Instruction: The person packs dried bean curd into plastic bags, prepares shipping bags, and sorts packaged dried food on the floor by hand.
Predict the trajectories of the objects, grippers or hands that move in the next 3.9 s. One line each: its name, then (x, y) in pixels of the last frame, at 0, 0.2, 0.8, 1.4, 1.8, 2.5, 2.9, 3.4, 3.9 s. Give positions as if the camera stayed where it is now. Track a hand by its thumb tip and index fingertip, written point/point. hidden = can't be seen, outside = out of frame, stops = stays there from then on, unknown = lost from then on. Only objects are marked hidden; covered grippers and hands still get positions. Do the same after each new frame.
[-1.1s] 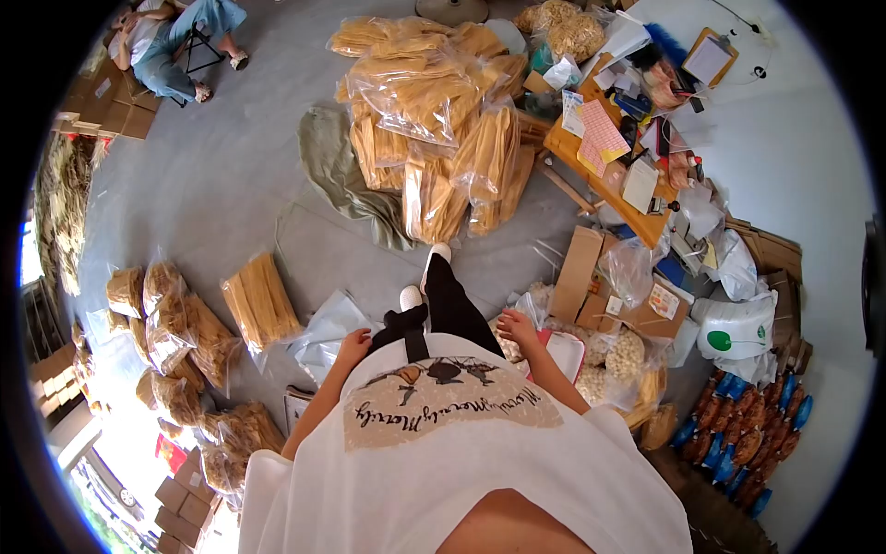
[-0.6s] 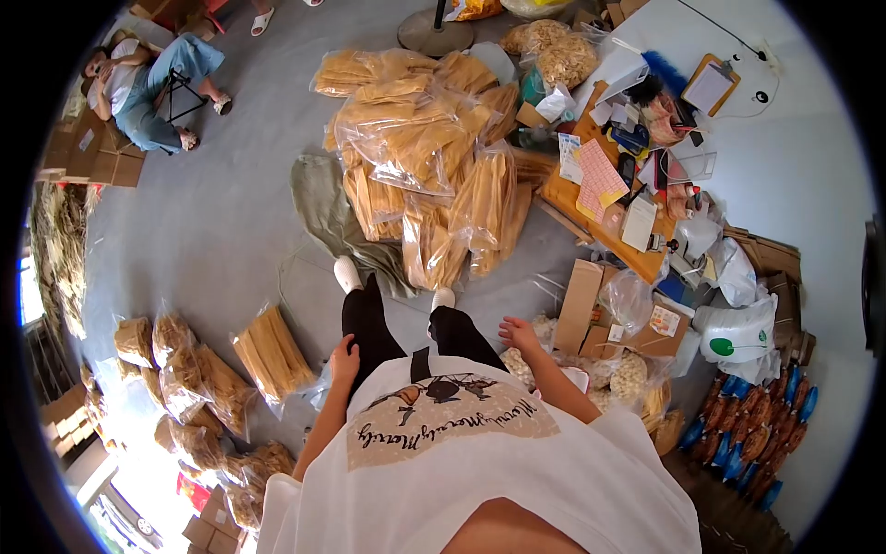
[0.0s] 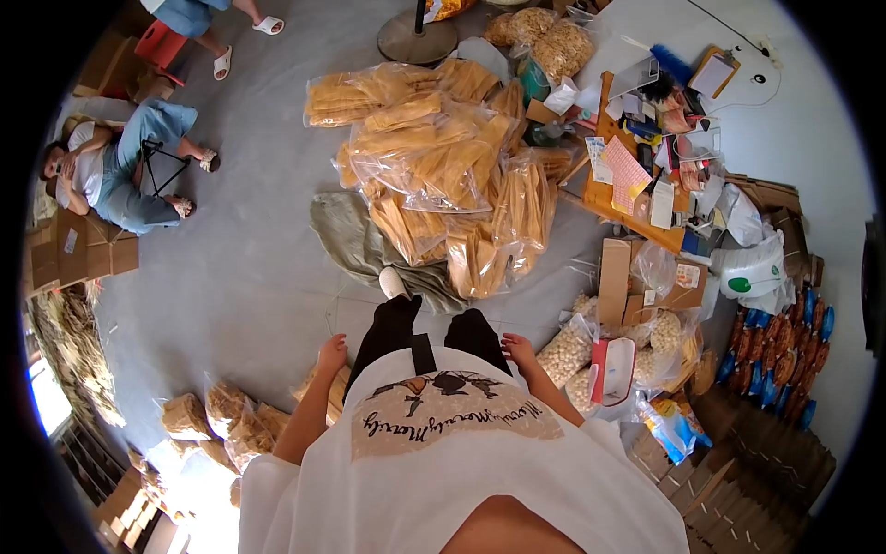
clear plastic bag of dried bean curd pieces: (467, 80) (467, 80) (467, 80) (467, 80) (467, 80) (442, 74) (417, 75) (415, 99) (399, 99)
left hand: (344, 346)/(344, 335) (330, 331)/(330, 325) (305, 226)/(300, 219) (334, 159)/(338, 138) (391, 124)/(400, 93) (403, 84)/(402, 65) (404, 56)/(409, 55) (392, 89)/(391, 90) (358, 89)/(362, 86)
right hand: (508, 345)/(503, 334) (492, 325)/(488, 315) (454, 232)/(454, 228) (427, 137)/(427, 135) (468, 90)/(483, 84) (445, 96)/(453, 88) (423, 111)/(425, 100) (459, 100)/(463, 89) (469, 122)/(471, 119)

